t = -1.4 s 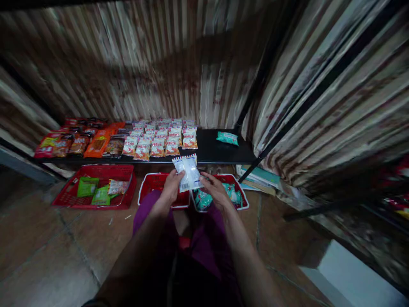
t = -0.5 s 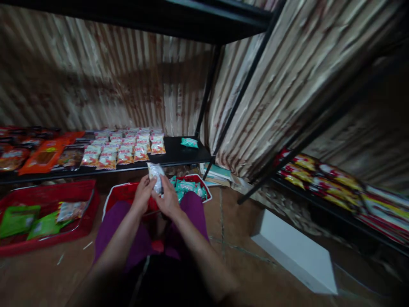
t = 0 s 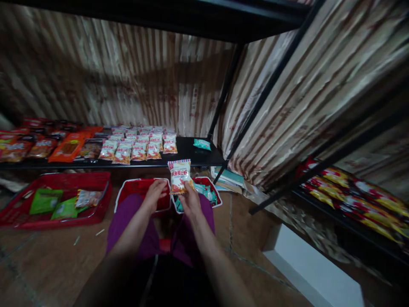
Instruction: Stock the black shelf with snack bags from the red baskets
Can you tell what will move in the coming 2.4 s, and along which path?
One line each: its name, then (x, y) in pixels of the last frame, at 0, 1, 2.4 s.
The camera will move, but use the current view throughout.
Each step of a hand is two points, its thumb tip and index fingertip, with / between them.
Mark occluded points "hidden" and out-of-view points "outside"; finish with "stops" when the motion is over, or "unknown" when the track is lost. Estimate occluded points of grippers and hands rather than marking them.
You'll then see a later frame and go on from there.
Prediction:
white shrimp snack bag with striped edges: (180, 177) (173, 145) (170, 147)
left hand: (168, 180)/(166, 181) (170, 151)/(167, 145) unknown
right hand: (183, 181)/(182, 180) (175, 150)/(178, 149) (182, 154)/(183, 151)

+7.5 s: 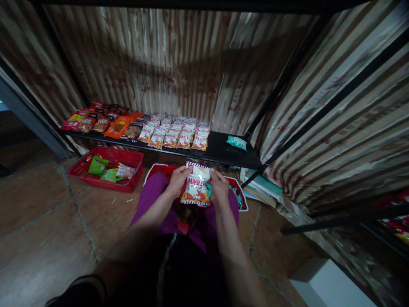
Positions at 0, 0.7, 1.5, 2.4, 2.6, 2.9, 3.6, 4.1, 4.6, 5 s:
white shrimp snack bag with striped edges: (197, 184) (204, 180) (196, 167) (200, 168) (201, 168) (197, 166) (201, 162) (196, 165) (196, 172) (196, 174)
left hand: (195, 168)/(194, 172) (202, 188)/(201, 179) (192, 172)/(189, 167) (194, 174)/(192, 174) (193, 172)/(191, 174) (192, 160)/(189, 152) (187, 155)/(187, 154) (182, 155)/(181, 156) (186, 161)/(185, 159) (185, 162)/(185, 164)
right hand: (210, 169)/(209, 172) (219, 167)/(218, 169) (203, 175)/(201, 173) (207, 174)/(206, 174) (207, 175)/(206, 174) (205, 176)/(206, 171) (208, 179)/(204, 175) (214, 180)/(220, 173) (211, 179)/(211, 177) (213, 179)/(218, 174)

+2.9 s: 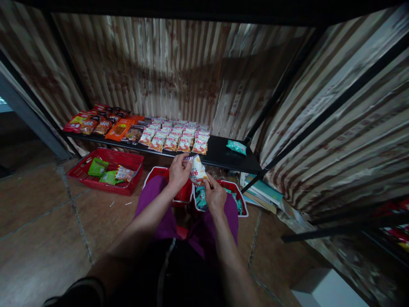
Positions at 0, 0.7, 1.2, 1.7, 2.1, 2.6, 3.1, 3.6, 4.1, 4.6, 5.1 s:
white shrimp snack bag with striped edges: (197, 170) (200, 166) (195, 169) (196, 175) (195, 177) (192, 177) (204, 179) (206, 179) (204, 160) (204, 144) (203, 146)
left hand: (191, 163)/(189, 156) (187, 159)/(187, 157) (182, 159)/(181, 160) (186, 164)/(185, 163) (185, 166)/(184, 167) (186, 168)/(187, 169) (192, 165)/(192, 170) (199, 182)/(196, 182) (197, 165)/(195, 165) (198, 152)/(197, 147) (195, 153)/(196, 148)
right hand: (204, 180)/(205, 174) (207, 183)/(203, 179) (214, 184)/(219, 177) (211, 183)/(211, 181) (213, 184)/(217, 178) (186, 191)/(196, 175) (199, 185)/(208, 176) (209, 180)/(210, 175) (203, 164)/(210, 158) (204, 150)/(212, 144) (203, 150)/(209, 145)

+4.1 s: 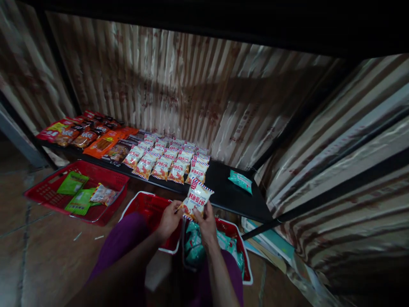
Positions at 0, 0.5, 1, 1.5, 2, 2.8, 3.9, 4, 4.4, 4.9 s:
white shrimp snack bag with striped edges: (196, 200) (199, 175) (198, 177) (199, 177) (198, 175) stops
left hand: (187, 209)/(184, 207) (191, 185)/(190, 177) (188, 185)/(190, 178) (190, 186)/(191, 174) (191, 186)/(191, 174) (192, 184)/(192, 173) (191, 183)/(191, 172) (192, 183)/(192, 173) (191, 184)/(191, 174) (178, 177)/(181, 170)
right hand: (194, 208)/(205, 196) (199, 184)/(209, 175) (197, 183)/(206, 176) (197, 184)/(207, 177) (199, 181)/(205, 175) (200, 179)/(205, 174) (196, 178)/(210, 172) (196, 178)/(208, 172) (196, 179)/(208, 173) (193, 180)/(199, 171)

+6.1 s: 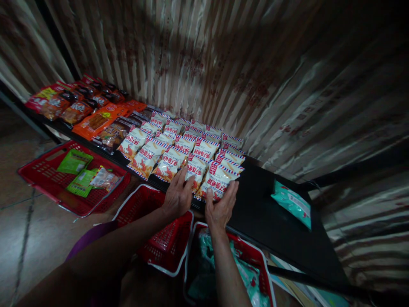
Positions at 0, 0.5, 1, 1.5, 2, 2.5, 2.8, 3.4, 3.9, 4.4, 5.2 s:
left hand: (190, 190)/(195, 177) (205, 198)/(211, 182) (217, 199)/(219, 177) (219, 197)/(218, 176) (216, 196)/(216, 174) (213, 198)/(213, 175) (172, 173)/(175, 157) (146, 171)/(144, 154) (146, 163)/(142, 149) (146, 159)/(142, 145) (150, 167)/(144, 149)
right hand: (210, 190)/(234, 181) (213, 189)/(240, 182) (247, 178)/(247, 171) (245, 173)/(235, 167) (246, 172)/(237, 167) (235, 197)/(252, 189) (182, 194)/(190, 178) (161, 176)/(164, 162) stops

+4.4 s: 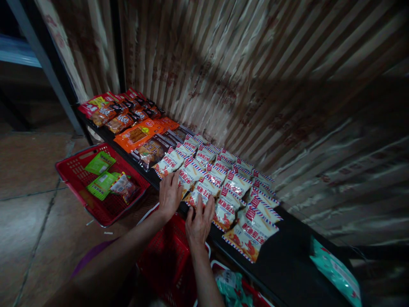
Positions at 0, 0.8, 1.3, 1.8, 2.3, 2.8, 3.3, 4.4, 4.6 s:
left hand: (180, 186)/(179, 171) (183, 195)/(182, 177) (181, 194)/(183, 178) (182, 189)/(183, 173) (182, 185)/(181, 170) (184, 184)/(181, 170) (186, 188)/(184, 172) (189, 191)/(189, 176) (189, 191)/(190, 177)

